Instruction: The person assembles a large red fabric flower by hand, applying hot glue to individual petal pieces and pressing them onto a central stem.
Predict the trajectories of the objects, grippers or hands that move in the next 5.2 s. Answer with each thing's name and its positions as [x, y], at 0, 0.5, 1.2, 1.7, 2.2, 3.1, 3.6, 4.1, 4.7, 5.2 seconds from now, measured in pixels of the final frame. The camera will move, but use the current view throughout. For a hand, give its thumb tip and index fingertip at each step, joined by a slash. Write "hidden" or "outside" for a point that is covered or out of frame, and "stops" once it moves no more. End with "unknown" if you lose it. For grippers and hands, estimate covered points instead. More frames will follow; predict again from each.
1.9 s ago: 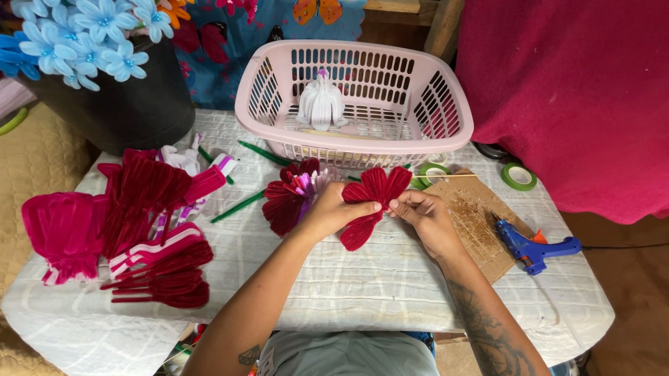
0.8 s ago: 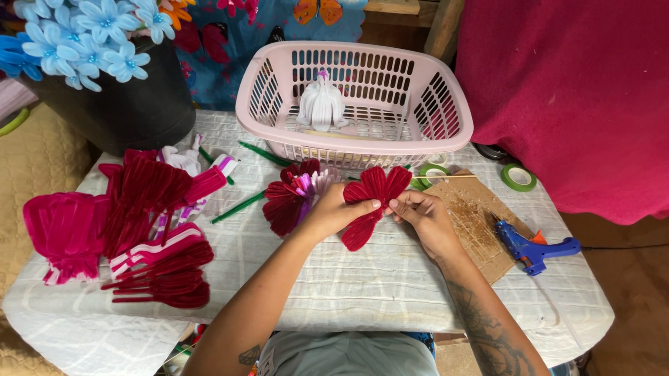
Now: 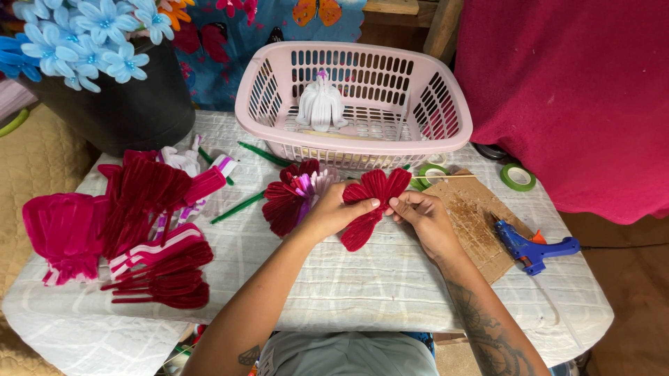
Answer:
dark red pipe-cleaner flower: [373, 202] [373, 202] [365, 215] [364, 215] [365, 216] [365, 218] [365, 217] [364, 217] [362, 216] [383, 194]
left hand: [381, 205]/[372, 203] [383, 206]/[373, 203] [379, 199]/[373, 199] [378, 198]/[374, 194] [379, 195]/[374, 193] [380, 195]/[375, 196] [379, 194]/[374, 194] [379, 193]/[374, 193] [378, 192]/[373, 190] [381, 203]/[375, 183]
right hand: [387, 199]/[386, 207] [386, 198]/[385, 207] [380, 205]/[379, 214] [379, 205]/[378, 215] [380, 205]/[378, 217] [371, 207]/[377, 218] [372, 211]/[375, 217] [374, 215]/[374, 217] [373, 219]/[377, 216] [395, 201]/[396, 202]

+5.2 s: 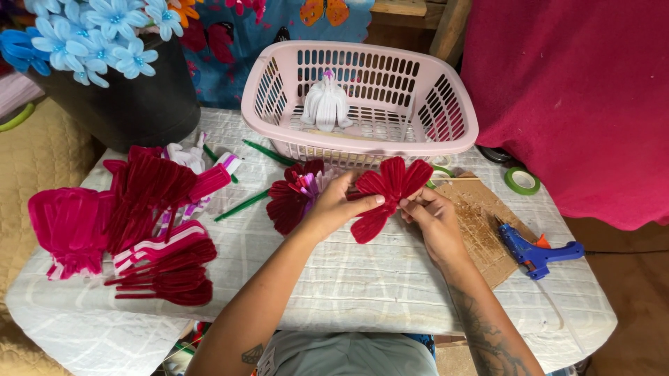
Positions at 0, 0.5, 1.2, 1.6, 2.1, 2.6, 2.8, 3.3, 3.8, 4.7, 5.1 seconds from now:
dark red pipe-cleaner flower: [388, 194] [385, 191] [384, 195] [386, 195] [386, 196] [387, 194] [394, 192] [398, 203] [389, 199] [383, 194] [381, 199]
left hand: [386, 203]/[380, 183] [384, 193]/[379, 176] [366, 191]/[364, 171] [370, 193]/[369, 171] [374, 194]/[372, 174] [381, 191]/[378, 170] [382, 200]/[379, 184] [372, 186]/[374, 170] [379, 197]/[373, 157] [378, 193]/[370, 164] [374, 194]/[369, 169]
right hand: [399, 202]/[400, 203] [397, 204]/[395, 195] [382, 220]/[389, 214] [383, 222]/[390, 212] [379, 224]/[385, 207] [385, 214]/[384, 197] [388, 211]/[391, 187] [409, 200]/[408, 194] [423, 198]/[419, 187] [387, 221]/[399, 187] [396, 205]/[400, 199]

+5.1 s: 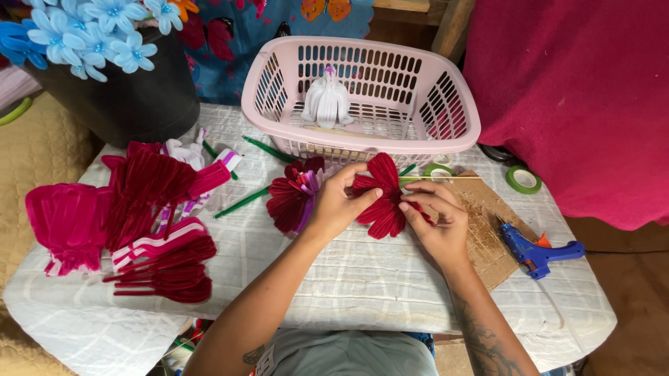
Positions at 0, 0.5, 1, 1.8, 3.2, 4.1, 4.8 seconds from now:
dark red pipe-cleaner flower: [384, 196] [384, 207] [265, 195] [294, 199] stops
bunch of dark red petals: [142, 187] [142, 187] [142, 187] [142, 187] [142, 187] [149, 182] [143, 158]
left hand: [376, 191]/[371, 166] [381, 191]/[382, 176] [260, 151]/[267, 135] [295, 164]/[293, 155] [297, 172]/[293, 169] [186, 194]/[159, 166] [159, 180]/[127, 158]
right hand: [398, 203]/[403, 196] [469, 183]/[458, 181] [395, 209]/[392, 207] [392, 213]/[389, 213] [390, 218]/[387, 221] stops

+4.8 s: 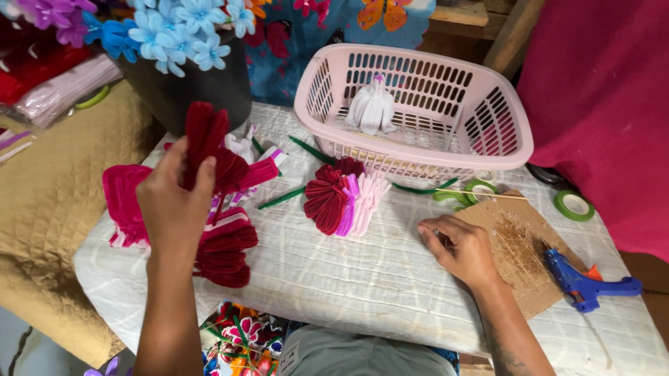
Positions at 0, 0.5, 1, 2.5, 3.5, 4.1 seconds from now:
bunch of dark red petals: [205, 141] [447, 220] [443, 237] stops
single dark red petal: hidden hidden [468, 205] [432, 210] [432, 213] [435, 216]
left hand: [213, 163]/[189, 140] [402, 225]/[418, 211] [445, 216]/[446, 200] [430, 193]/[433, 186] [430, 200]/[429, 184] [428, 195]/[426, 171]
right hand: [422, 227]/[419, 229] [455, 208]/[451, 205] [466, 204]/[472, 191] [428, 219]/[436, 206] [435, 218]/[434, 213] [434, 219]/[438, 205]

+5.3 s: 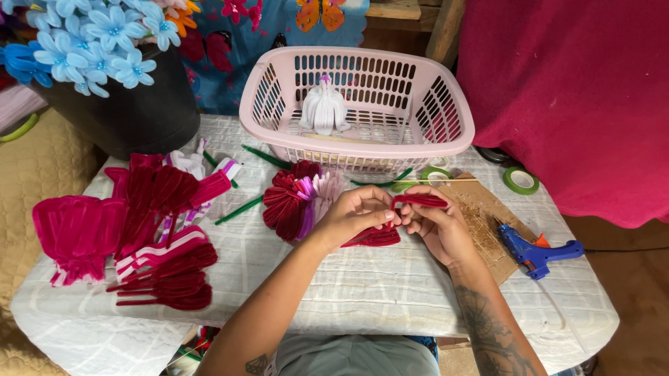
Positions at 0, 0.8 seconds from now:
right hand: [415, 204]/[406, 190] [412, 200]/[415, 178]

